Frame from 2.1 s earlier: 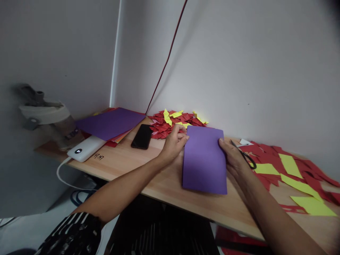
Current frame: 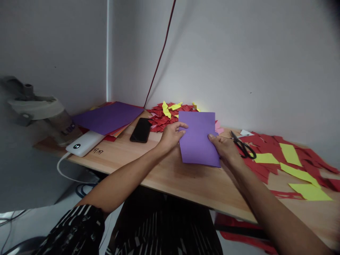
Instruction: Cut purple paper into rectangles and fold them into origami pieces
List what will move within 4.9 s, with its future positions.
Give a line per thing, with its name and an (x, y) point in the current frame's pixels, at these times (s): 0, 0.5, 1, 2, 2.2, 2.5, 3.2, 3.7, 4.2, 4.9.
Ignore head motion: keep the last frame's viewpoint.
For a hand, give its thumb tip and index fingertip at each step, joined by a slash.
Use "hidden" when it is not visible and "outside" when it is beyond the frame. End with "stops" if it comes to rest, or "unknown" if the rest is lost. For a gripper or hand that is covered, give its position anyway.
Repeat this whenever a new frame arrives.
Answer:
creased purple paper sheet: (199, 139) (195, 134) (195, 135) (197, 137) (196, 138) (196, 140) (188, 172) (186, 178) (188, 179) (180, 170)
left hand: (185, 132)/(188, 129) (182, 130)/(185, 125) (181, 133)/(184, 128) (181, 134)/(184, 129) (181, 134)/(184, 129) (183, 134)/(185, 129) (182, 154)/(190, 154) (184, 162)/(190, 157) (184, 164)/(189, 156) (168, 165)/(167, 153)

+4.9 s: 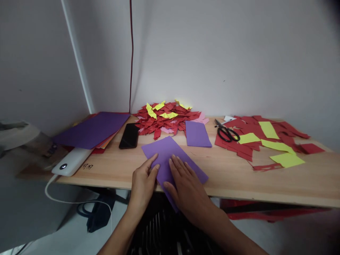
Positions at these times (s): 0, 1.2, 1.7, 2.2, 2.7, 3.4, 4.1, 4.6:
creased purple paper sheet: (171, 167) (177, 172) (180, 172) (180, 173) stops
left hand: (159, 165)/(157, 154) (188, 218)/(186, 193) (177, 171)/(179, 158) (173, 170)/(178, 157) (173, 170)/(179, 157) (163, 174)/(160, 156) (170, 173)/(172, 157) (166, 175)/(161, 156)
right hand: (166, 183)/(169, 161) (182, 185)/(174, 168) (181, 186)/(174, 169) (179, 173)/(177, 156) (177, 171)/(178, 155) (190, 167)/(193, 153) (166, 171)/(168, 155) (191, 168)/(193, 153)

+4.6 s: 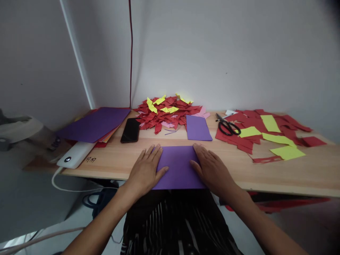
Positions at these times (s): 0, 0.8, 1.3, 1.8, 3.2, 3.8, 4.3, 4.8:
creased purple paper sheet: (179, 166) (179, 167) (179, 167) (180, 164) (182, 158) (181, 160) (185, 166) (191, 153)
left hand: (167, 167)/(162, 149) (170, 165)/(171, 150) (155, 168)/(154, 153) (147, 190)/(148, 179) (156, 161)/(156, 159) (154, 160)/(154, 155) (153, 157)/(156, 158) (148, 155)/(141, 145)
right hand: (191, 160)/(194, 146) (181, 162)/(181, 147) (198, 166)/(199, 149) (199, 182)/(193, 165) unknown

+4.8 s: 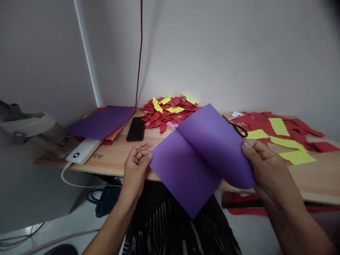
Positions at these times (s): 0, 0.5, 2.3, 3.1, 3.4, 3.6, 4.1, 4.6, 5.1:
creased purple paper sheet: (198, 154) (199, 160) (188, 161) stops
black scissors: (236, 127) (236, 127) (245, 213) (234, 236) (232, 232) (227, 226) (222, 219) stops
left hand: (154, 154)/(147, 144) (165, 164)/(163, 152) (153, 169)/(142, 151) (193, 189)/(197, 208) (194, 187)/(204, 198) (194, 188)/(204, 199) (195, 189)/(206, 206) (196, 190)/(205, 212) (195, 189)/(207, 206)
right hand: (239, 143)/(241, 153) (239, 145)/(239, 153) (232, 221)/(236, 227) (228, 233)/(220, 245) (224, 227)/(220, 246) (219, 221)/(218, 243) (214, 213)/(219, 239) (213, 211)/(217, 239) (215, 211)/(214, 240)

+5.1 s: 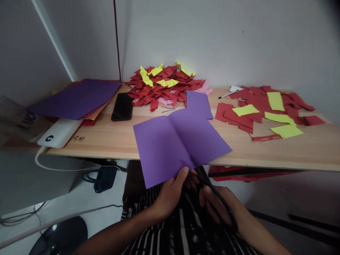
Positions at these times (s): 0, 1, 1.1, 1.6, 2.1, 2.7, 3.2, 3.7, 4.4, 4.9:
creased purple paper sheet: (180, 141) (185, 143) (185, 143) (184, 143) (186, 144) (188, 146) stops
black scissors: (211, 193) (209, 186) (210, 186) (209, 186) (210, 185) (210, 183) stops
left hand: (186, 167)/(197, 180) (189, 170)/(197, 193) (188, 170)/(197, 192) (189, 170)/(197, 193) (189, 171)/(197, 193) (190, 173)/(197, 198) (190, 173)/(197, 197) (190, 175)/(197, 200) (189, 175)/(196, 198) (197, 213)/(206, 223)
right hand: (205, 185)/(202, 208) (202, 181)/(200, 202) (202, 179)/(202, 202) (203, 178)/(201, 202) (202, 181)/(202, 198) (201, 176)/(202, 200) (199, 177)/(201, 198) (199, 178)/(199, 197) (198, 174)/(194, 199) (200, 175)/(198, 197)

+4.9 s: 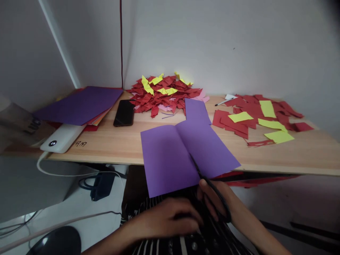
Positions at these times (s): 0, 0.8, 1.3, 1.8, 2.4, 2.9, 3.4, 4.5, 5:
black scissors: (208, 186) (209, 188) (214, 189) (218, 196) (211, 187) (207, 183) (206, 182) stops
right hand: (200, 179)/(199, 201) (200, 184)/(198, 201) (204, 183)/(206, 202) (212, 193)/(209, 210) (202, 182)/(203, 199) (197, 179)/(209, 203) (197, 178)/(208, 201) (192, 177)/(205, 193) (196, 178)/(205, 195)

